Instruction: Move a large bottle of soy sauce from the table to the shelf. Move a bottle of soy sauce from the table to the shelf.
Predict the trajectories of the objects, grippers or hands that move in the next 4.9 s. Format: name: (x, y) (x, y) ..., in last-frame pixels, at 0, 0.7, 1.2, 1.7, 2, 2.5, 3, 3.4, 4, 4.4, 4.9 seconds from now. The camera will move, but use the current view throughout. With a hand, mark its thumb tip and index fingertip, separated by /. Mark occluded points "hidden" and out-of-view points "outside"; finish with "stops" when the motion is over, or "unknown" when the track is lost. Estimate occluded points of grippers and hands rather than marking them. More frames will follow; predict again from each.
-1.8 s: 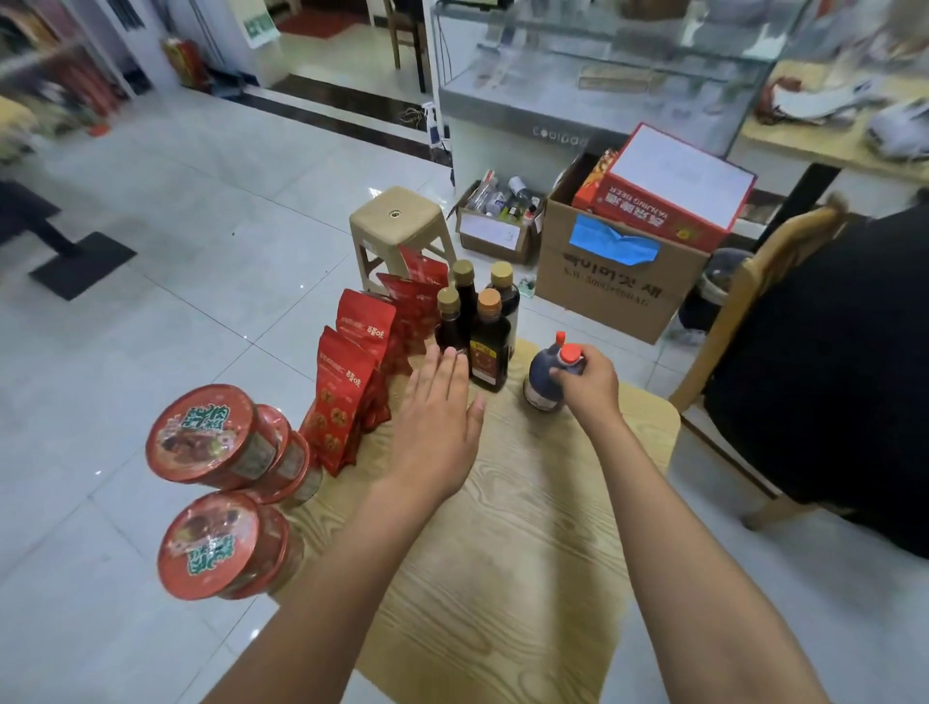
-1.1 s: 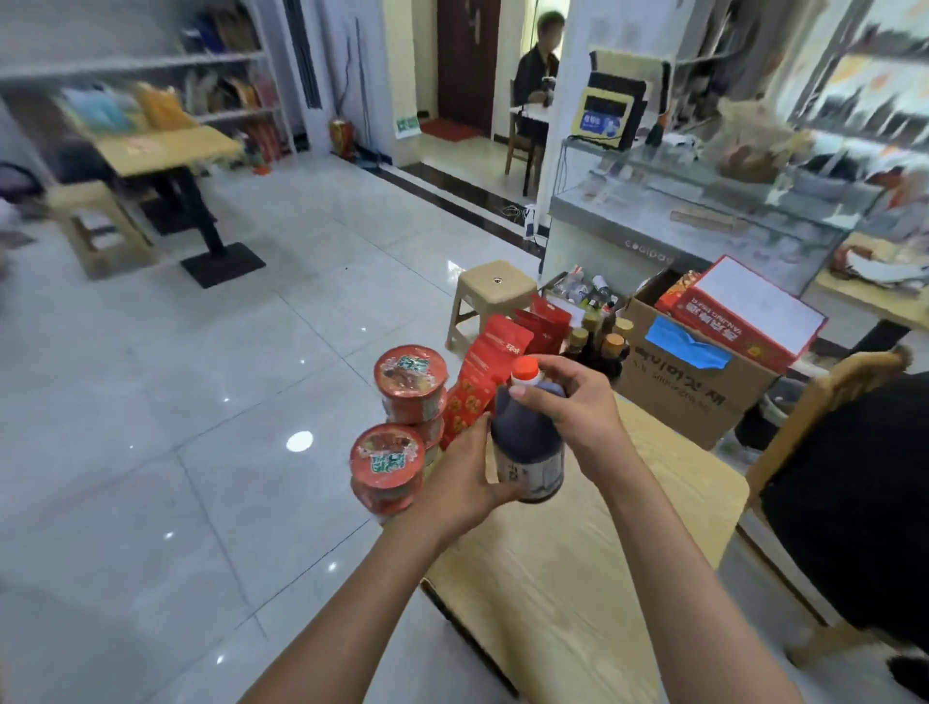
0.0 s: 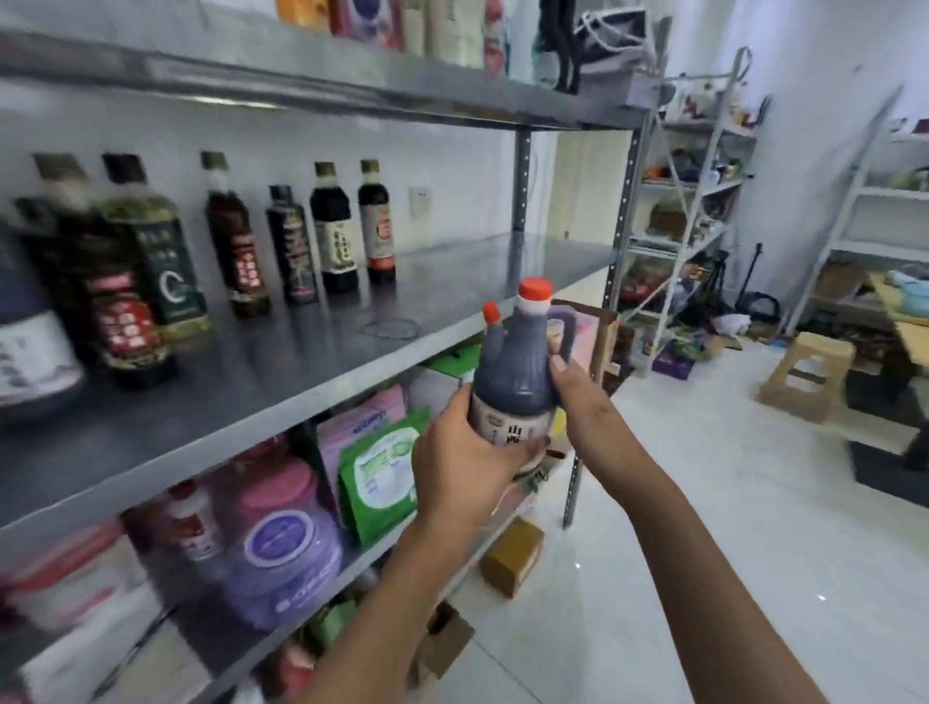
large dark jug with red cap and white label: (515, 377) (252, 262) (215, 276) (202, 269) stops
left hand: (552, 443)/(500, 397) (304, 293)/(250, 296) (264, 304)/(210, 302) (248, 317)/(175, 306) (280, 355)/(239, 334) (493, 477)/(482, 428) outside unknown
right hand: (549, 347)/(525, 334) (316, 302)/(311, 301) (304, 329)/(293, 324) (310, 341)/(307, 351) (335, 356)/(335, 355) (536, 478)/(555, 439) outside unknown

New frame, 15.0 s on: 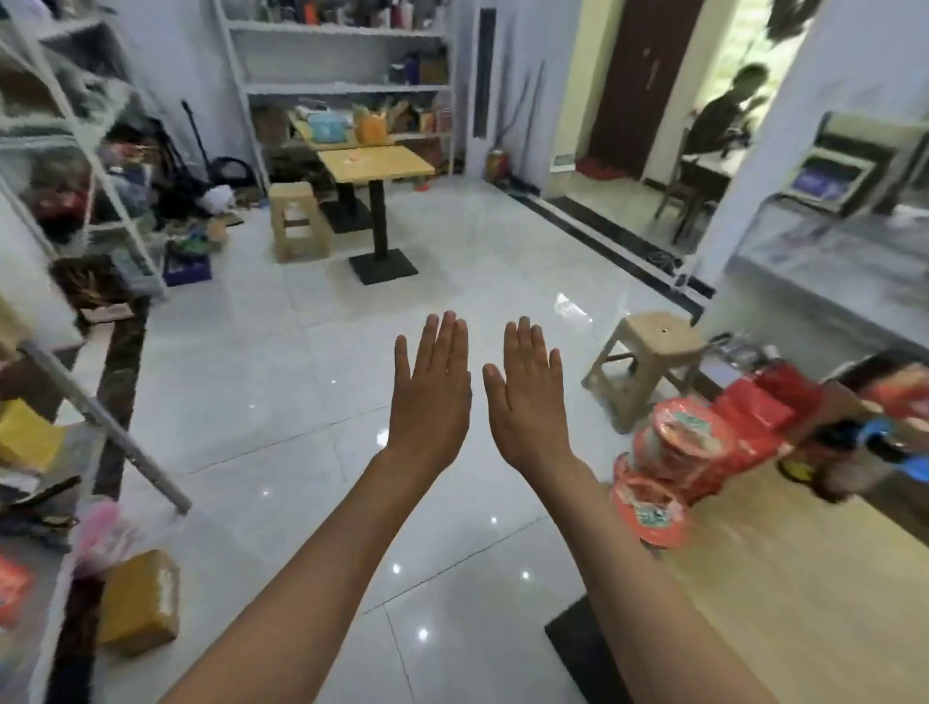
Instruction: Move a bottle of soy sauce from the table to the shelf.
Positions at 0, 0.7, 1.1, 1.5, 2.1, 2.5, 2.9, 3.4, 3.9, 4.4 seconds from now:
soy sauce bottle with white and red label: (859, 467) (859, 467) (859, 467) (867, 468) outside (873, 358) (638, 292) (140, 335) hidden hidden
left hand: (465, 368)/(452, 316) (867, 404)/(871, 366) (880, 416)/(876, 383) (900, 428)/(905, 393) (923, 463)/(928, 415) (888, 414)/(848, 350) (664, 336)/(623, 300) (229, 376)/(137, 360) unknown
right hand: (496, 365)/(515, 322) (913, 430)/outside (909, 431)/outside (914, 444)/outside outside outside (679, 212)/(681, 190) (199, 284)/(189, 278) outside outside

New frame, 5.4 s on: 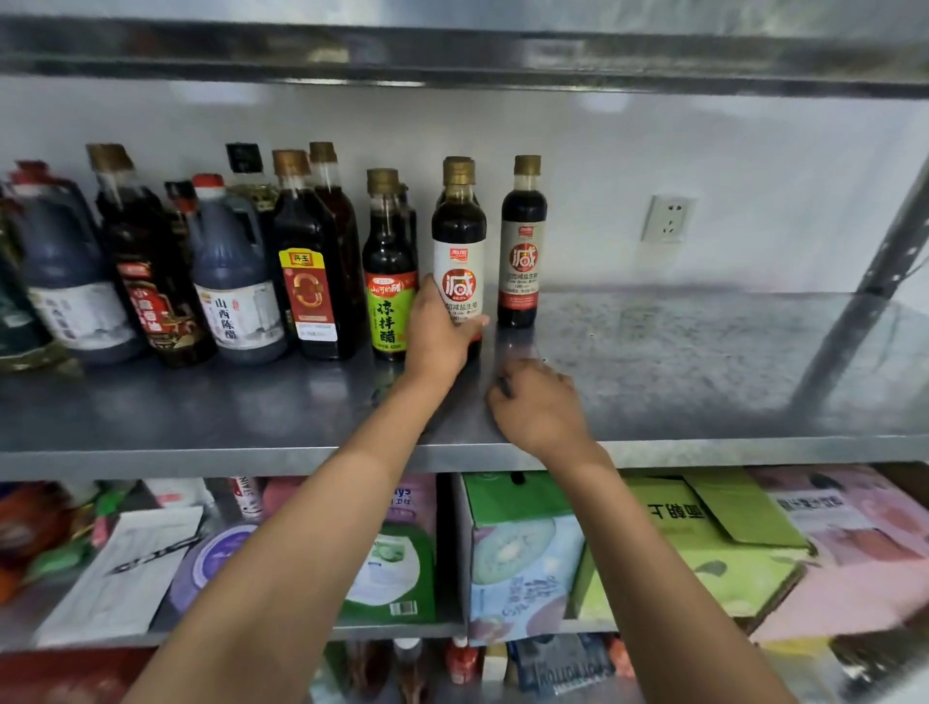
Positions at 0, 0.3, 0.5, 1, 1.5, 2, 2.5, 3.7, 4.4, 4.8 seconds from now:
left hand: (485, 325)/(449, 291) (470, 356)/(427, 308) (472, 370)/(447, 323) (617, 626)/(636, 543) unknown
right hand: (496, 386)/(503, 388) (499, 391)/(508, 399) (514, 394)/(531, 375) outside/(778, 683) unknown

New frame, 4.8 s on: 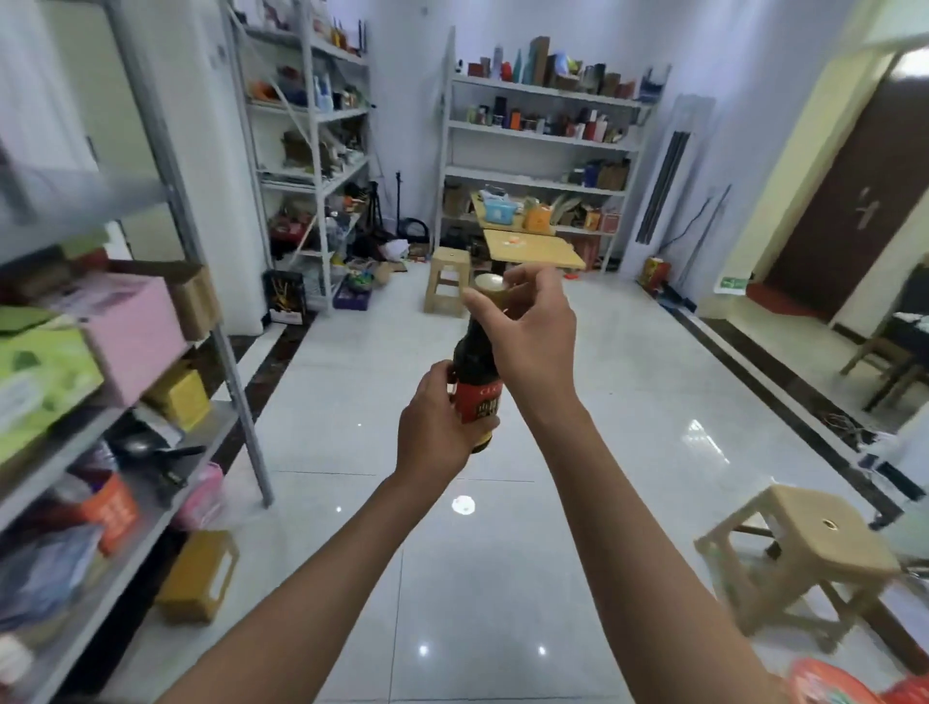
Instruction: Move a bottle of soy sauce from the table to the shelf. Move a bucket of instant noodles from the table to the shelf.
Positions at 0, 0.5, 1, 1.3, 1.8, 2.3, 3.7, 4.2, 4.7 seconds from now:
dark sauce bottle with red and yellow CUCU label: (479, 370) (136, 284) outside outside outside outside hidden hidden hidden
left hand: (505, 413)/(466, 370) (132, 325)/(84, 288) outside outside outside outside (438, 433)/(452, 404) (740, 646)/(757, 607) outside/(737, 691)
right hand: (466, 285)/(504, 273) (108, 239)/(115, 225) outside outside outside outside (506, 476)/(540, 438) outside outside

